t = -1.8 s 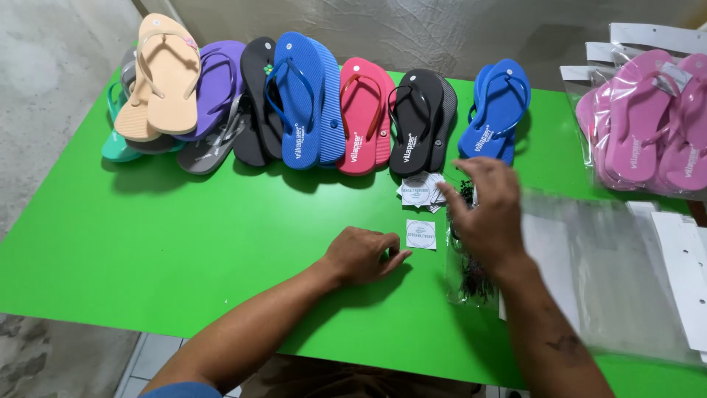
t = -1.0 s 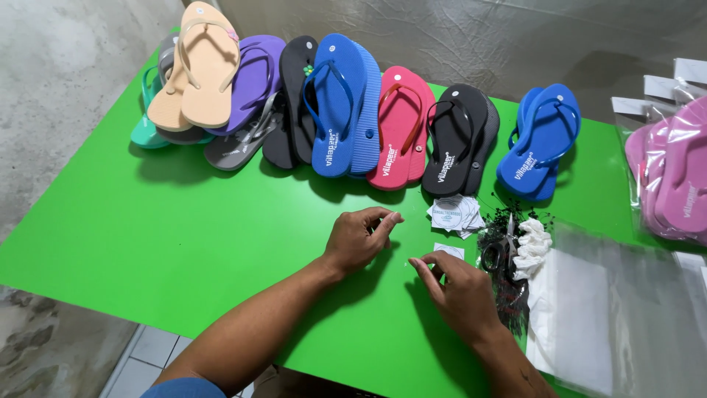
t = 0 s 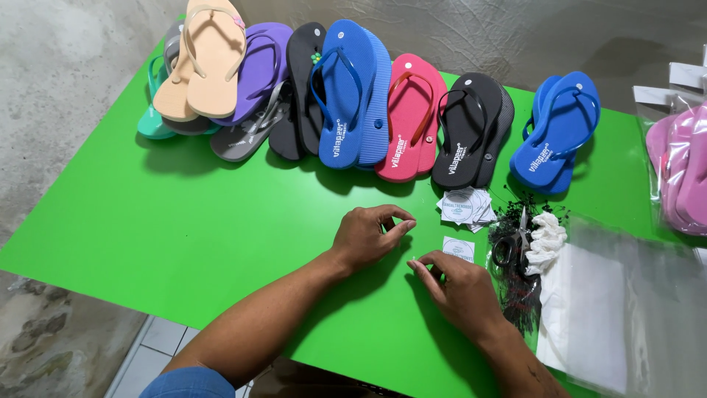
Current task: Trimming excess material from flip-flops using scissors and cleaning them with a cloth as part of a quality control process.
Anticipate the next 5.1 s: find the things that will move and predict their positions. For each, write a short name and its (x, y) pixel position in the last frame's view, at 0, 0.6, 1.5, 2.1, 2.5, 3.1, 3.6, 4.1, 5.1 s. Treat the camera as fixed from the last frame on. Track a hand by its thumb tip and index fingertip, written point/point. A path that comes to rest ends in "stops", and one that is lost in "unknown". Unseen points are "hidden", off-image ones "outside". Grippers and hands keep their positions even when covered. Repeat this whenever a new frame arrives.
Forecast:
blue flip-flop: (558, 129) (558, 129) (558, 129) (558, 129) (556, 128) (595, 62) (431, 98) (442, 129) (417, 233)
blue flip-flop: (547, 138) (547, 138) (547, 138) (547, 138) (544, 135) (606, 70) (420, 92) (420, 109) (434, 103)
left hand: (411, 224)/(410, 222) (412, 225)/(411, 222) (410, 225)/(413, 222) (410, 224)/(413, 221) (414, 227)/(412, 223) (418, 229)/(416, 224) (411, 229)/(414, 224) (397, 200)/(406, 197) (390, 188)/(406, 191)
right hand: (413, 271)/(420, 265) (413, 270)/(420, 267) (415, 264)/(419, 264) (479, 211)/(486, 210) (544, 135)/(627, 162) (568, 85)/(601, 98) (422, 125)/(458, 106) (467, 139)/(468, 151) (426, 263)/(447, 250)

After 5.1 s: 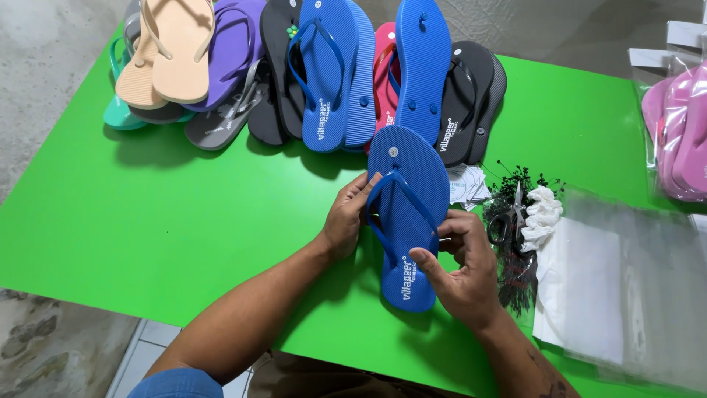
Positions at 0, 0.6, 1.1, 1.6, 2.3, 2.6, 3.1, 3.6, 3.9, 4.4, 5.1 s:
blue flip-flop: (408, 217) (384, 225) (378, 225) (384, 245) (382, 246) (382, 246) (387, 245) (407, 270) (411, 258) (414, 257) (383, 228)
black-handled scissors: (515, 218) (515, 218) (513, 220) (564, 191) (430, 221) (429, 224) (436, 222) (472, 224) (481, 225) (491, 215) (449, 241)
left hand: (377, 171)/(394, 173) (362, 152)/(379, 184) (355, 162)/(378, 193) (396, 195)/(373, 160) (430, 236)/(425, 227) (426, 235)/(419, 224) (388, 194)/(377, 170) (400, 193)/(402, 194) (409, 212)/(408, 206) (418, 229)/(427, 181) (400, 201)/(414, 216)
right hand: (418, 248)/(440, 233) (467, 218)/(483, 219) (482, 235)/(496, 244) (591, 214)/(584, 241) (470, 226)/(493, 215) (431, 238)/(443, 229) (414, 241)/(433, 229) (426, 253)/(445, 233) (438, 248)/(457, 228) (454, 245)/(460, 224) (425, 263)/(441, 275)

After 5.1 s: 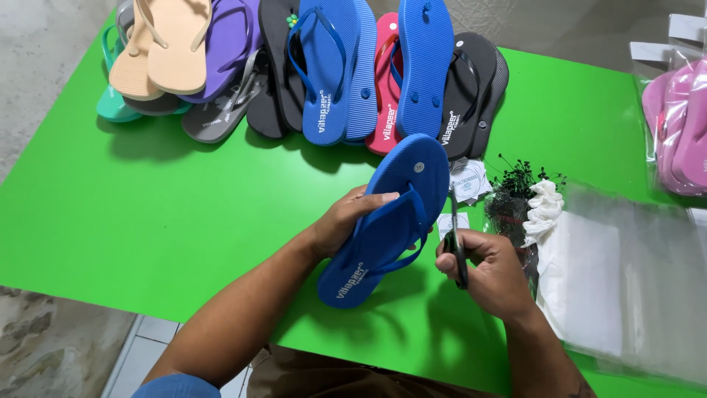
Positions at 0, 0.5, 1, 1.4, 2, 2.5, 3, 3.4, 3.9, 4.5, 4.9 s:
blue flip-flop: (389, 221) (384, 227) (383, 232) (381, 233) (376, 243) (375, 245) (374, 243) (374, 242) (377, 233) (380, 229) (387, 236)
black-handled scissors: (455, 234) (441, 242) (438, 250) (444, 242) (458, 245) (458, 248) (457, 242) (455, 245) (466, 236) (451, 243) (439, 244)
left hand: (407, 194)/(421, 209) (402, 206)/(412, 222) (405, 211)/(412, 224) (398, 210)/(419, 224) (388, 244)/(412, 234) (394, 237)/(412, 232) (396, 230)/(410, 231) (395, 227)/(406, 232) (390, 183)/(416, 198) (382, 166)/(415, 185) (388, 175)/(421, 189)
right hand: (430, 256)/(445, 269) (428, 266)/(449, 265) (429, 277)/(451, 280) (435, 269)/(462, 275) (454, 272)/(490, 264) (453, 282)/(502, 266) (451, 279)/(496, 261) (451, 281)/(496, 263) (449, 263)/(467, 268) (446, 263)/(458, 287) (435, 258)/(445, 290)

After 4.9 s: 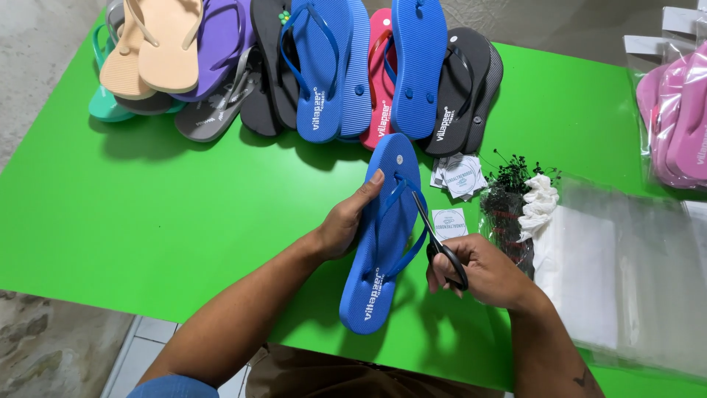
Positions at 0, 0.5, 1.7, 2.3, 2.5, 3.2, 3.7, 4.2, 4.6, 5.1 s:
blue flip-flop: (383, 232) (382, 238) (378, 218) (375, 189) (378, 188) (411, 227) (420, 234) (402, 256) (392, 247) (406, 196)
black-handled scissors: (435, 240) (434, 238) (467, 214) (475, 216) (478, 215) (497, 204) (488, 205) (482, 206) (484, 198) (524, 192)
left hand: (383, 171)/(417, 185) (386, 172)/(419, 193) (332, 170)/(348, 155) (331, 156)/(342, 146) (335, 156)/(346, 147) (404, 197)/(411, 173) (411, 205)/(421, 172) (399, 194)/(420, 200) (345, 157)/(395, 173) (309, 151)/(369, 146)
right hand: (431, 253)/(441, 285) (430, 252)/(445, 284) (468, 240)/(442, 253) (424, 253)/(442, 229) (424, 250)/(442, 227) (444, 223)/(455, 204) (441, 217)/(447, 204) (442, 214)/(440, 215) (480, 204)/(455, 227) (488, 212)/(484, 203)

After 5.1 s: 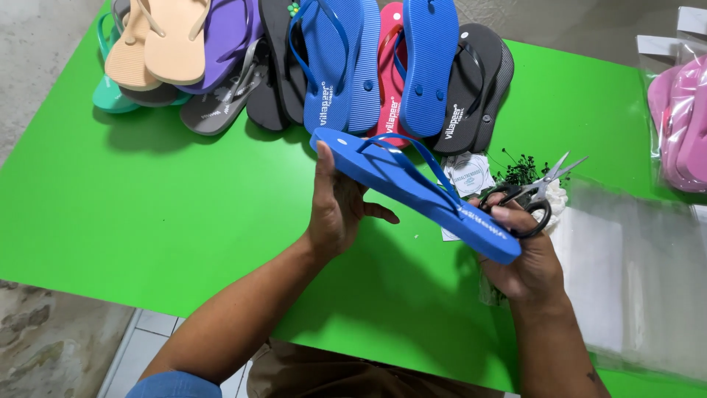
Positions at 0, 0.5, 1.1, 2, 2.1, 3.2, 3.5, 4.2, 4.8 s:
blue flip-flop: (414, 193) (426, 189) (420, 207) (426, 237) (409, 228) (418, 265) (423, 266) (408, 247) (390, 266)
black-handled scissors: (534, 191) (555, 195) (562, 199) (512, 207) (498, 213) (495, 243) (509, 252) (503, 226) (455, 246)
left hand: (318, 145)/(377, 142) (350, 157)/(367, 144) (353, 135)/(357, 160) (382, 169)/(380, 168) (394, 178)/(386, 172) (435, 248)/(432, 215) (438, 274)/(437, 166) (438, 263)/(406, 147) (388, 251)/(440, 220)
right hand: (496, 211)/(492, 202) (537, 189)/(510, 197) (561, 192)/(518, 194) (454, 232)/(465, 206) (434, 243)/(453, 211) (433, 215)/(446, 201) (449, 217)/(459, 207) (439, 228)/(449, 232) (442, 245)/(441, 290)

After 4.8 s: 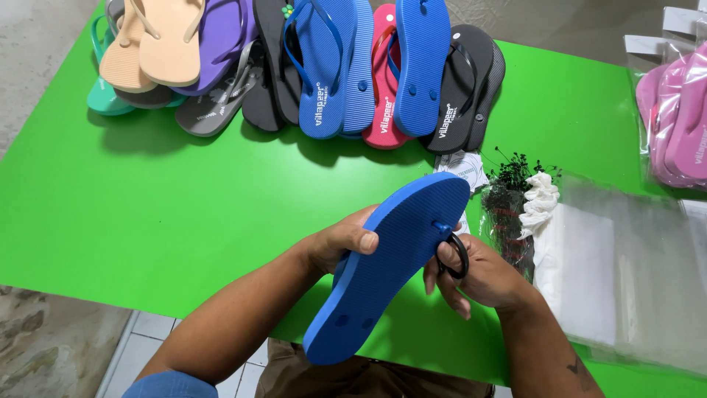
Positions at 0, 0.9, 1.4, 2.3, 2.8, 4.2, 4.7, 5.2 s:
blue flip-flop: (387, 263) (365, 230) (363, 236) (364, 236) (363, 235) (364, 235) (390, 233) (404, 241)
black-handled scissors: (451, 243) (446, 223) (439, 227) (437, 223) (437, 226) (439, 220) (433, 223) (427, 227)
left hand: (384, 248)/(436, 217) (361, 178)/(403, 179) (366, 176)/(403, 193) (371, 166)/(401, 192) (369, 169)/(402, 188) (366, 167)/(409, 182) (391, 185)/(376, 129) (407, 211)/(379, 135)
right hand: (438, 242)/(437, 287) (432, 254)/(446, 242) (427, 256)/(449, 246) (426, 251)/(446, 253) (424, 253)/(449, 247) (428, 244)/(442, 249) (433, 242)/(423, 254) (427, 244)/(422, 259)

